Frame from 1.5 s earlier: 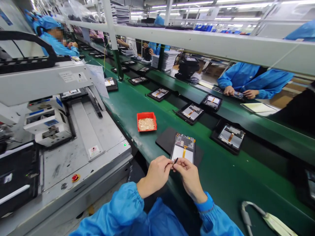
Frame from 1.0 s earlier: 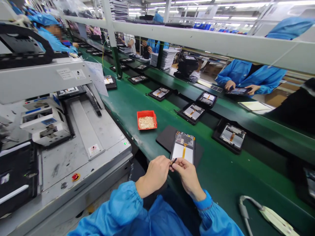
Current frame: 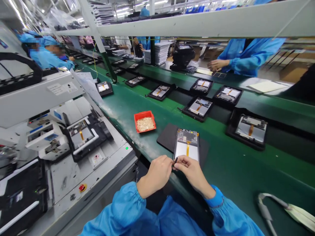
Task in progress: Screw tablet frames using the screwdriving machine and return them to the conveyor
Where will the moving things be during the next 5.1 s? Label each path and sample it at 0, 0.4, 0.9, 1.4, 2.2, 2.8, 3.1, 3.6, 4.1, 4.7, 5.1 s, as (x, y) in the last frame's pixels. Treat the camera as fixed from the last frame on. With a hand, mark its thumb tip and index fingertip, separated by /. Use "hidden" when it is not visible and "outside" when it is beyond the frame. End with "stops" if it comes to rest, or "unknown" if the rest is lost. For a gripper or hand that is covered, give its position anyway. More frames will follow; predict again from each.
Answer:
open tablet frame with orange ribbon: (187, 147) (187, 147) (187, 147) (187, 147) (187, 147) (174, 153) (98, 166) (24, 194) (55, 152) (76, 144) (63, 104)
open tablet frame with orange ribbon: (81, 134) (81, 134) (81, 134) (81, 134) (81, 134) (81, 134) (81, 134) (56, 139) (65, 129) (129, 120) (194, 149)
left hand: (172, 163)/(173, 168) (152, 130)/(152, 132) (151, 132)/(154, 132) (170, 164)/(177, 165) (173, 169)/(180, 165) (160, 165)/(159, 167) (93, 189)/(101, 188) (34, 225)/(46, 218) (62, 167)/(68, 167) (77, 162)/(83, 154) (126, 158)/(131, 152)
right hand: (174, 163)/(176, 164) (190, 159)/(190, 161) (198, 172)/(191, 168) (194, 174)/(187, 169) (203, 175)/(194, 167) (202, 154)/(198, 150) (128, 138)/(124, 137) (71, 146)/(69, 136) (91, 120)/(90, 115) (146, 108)/(148, 98) (198, 143)/(195, 130)

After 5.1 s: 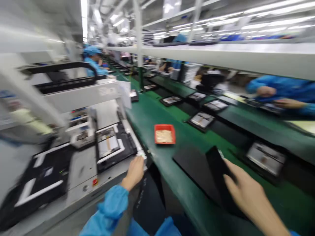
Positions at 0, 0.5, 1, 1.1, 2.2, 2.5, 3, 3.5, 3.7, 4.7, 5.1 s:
open tablet frame with orange ribbon: (224, 180) (223, 189) (263, 192) (295, 196) outside stops
open tablet frame with orange ribbon: (266, 159) (266, 159) (280, 167) (284, 164) (214, 179) (210, 183) (203, 168) stops
left hand: (140, 166)/(145, 161) (207, 202)/(202, 194) (217, 186)/(208, 178) (233, 187)/(225, 181) (178, 159)/(175, 152) (184, 167)/(189, 155) (188, 173)/(188, 177) (191, 177)/(189, 180) (193, 182)/(188, 184) (192, 185)/(197, 191) (181, 169)/(184, 171)
right hand: (224, 174)/(221, 158) (234, 167)/(229, 157) (281, 177)/(276, 165) (299, 174)/(287, 162) (242, 206)/(229, 190) (241, 214)/(228, 196) (204, 189)/(200, 176) (194, 188)/(188, 184) (198, 188)/(193, 184) (197, 189)/(193, 188) (199, 186)/(199, 186)

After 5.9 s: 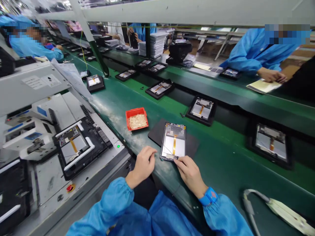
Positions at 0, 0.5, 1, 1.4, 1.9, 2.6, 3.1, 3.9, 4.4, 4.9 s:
open tablet frame with orange ribbon: (72, 144) (72, 144) (72, 144) (72, 144) (65, 141) (82, 130) (117, 109) (188, 150) (172, 160) (201, 150)
open tablet frame with orange ribbon: (174, 142) (174, 142) (174, 143) (166, 147) outside (5, 170) (49, 144) (36, 100) stops
open tablet frame with orange ribbon: (202, 109) (202, 109) (202, 109) (202, 109) (202, 109) (202, 109) (202, 109) (202, 109) (202, 109) (267, 123)
left hand: (152, 154)/(158, 153) (166, 167)/(173, 160) (161, 157)/(162, 154) (153, 161)/(154, 163) (19, 229)/(32, 225) (36, 183)/(46, 183) (62, 155)/(63, 156) (119, 155)/(123, 150) (172, 169)/(166, 157) unknown
right hand: (178, 164)/(173, 161) (184, 167)/(175, 160) (193, 164)/(187, 156) (187, 158)/(182, 152) (71, 144)/(67, 137) (68, 120)/(70, 115) (115, 103)/(120, 91) (193, 150)/(188, 136) (225, 133)/(222, 126) (235, 135)/(233, 126)

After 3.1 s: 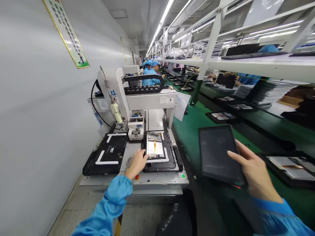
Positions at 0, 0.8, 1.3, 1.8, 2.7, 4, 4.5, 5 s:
open tablet frame with orange ribbon: (220, 155) outside outside outside hidden hidden hidden hidden
open tablet frame with orange ribbon: (155, 146) (161, 153) stops
open tablet frame with orange ribbon: (291, 168) (291, 168) (291, 168) hidden hidden outside outside outside
left hand: (149, 154)/(148, 154) (182, 191)/(185, 188) outside unknown
right hand: (229, 151)/(234, 140) outside outside unknown

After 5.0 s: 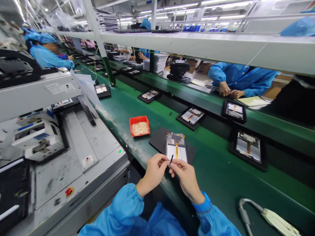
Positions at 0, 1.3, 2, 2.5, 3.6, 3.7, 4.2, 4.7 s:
open tablet frame with orange ribbon: (176, 148) (176, 148) (176, 148) (176, 148) (176, 148) (176, 148) (177, 151) (138, 151)
left hand: (168, 161)/(169, 162) (168, 162)/(170, 167) (168, 162)/(171, 165) (140, 131)/(140, 134) (169, 175)/(175, 169) (170, 175)/(175, 168) (167, 164)/(165, 163) (123, 172)/(126, 171)
right hand: (170, 164)/(169, 164) (172, 165)/(170, 164) (171, 163)/(170, 164) (185, 159)/(186, 159) (184, 173)/(177, 171) (184, 173)/(178, 170) (194, 169)/(189, 162) (157, 149)/(155, 147)

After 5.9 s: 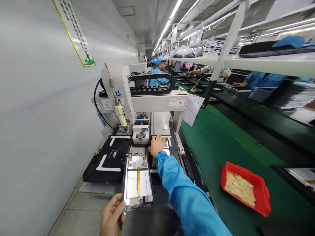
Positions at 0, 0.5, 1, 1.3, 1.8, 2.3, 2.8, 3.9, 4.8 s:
open tablet frame with orange ribbon: (160, 147) (181, 148) outside outside hidden hidden hidden hidden hidden
open tablet frame with orange ribbon: (138, 180) (157, 156) (167, 163) (190, 130) stops
open tablet frame with orange ribbon: (303, 178) (303, 178) (303, 178) (303, 178) (303, 178) hidden hidden outside outside
left hand: (127, 199)/(127, 197) (150, 163)/(149, 164) (154, 177)/(161, 174) (191, 217)/(200, 210) outside unknown
right hand: (151, 146)/(152, 137) (183, 140)/(181, 138) outside outside unknown

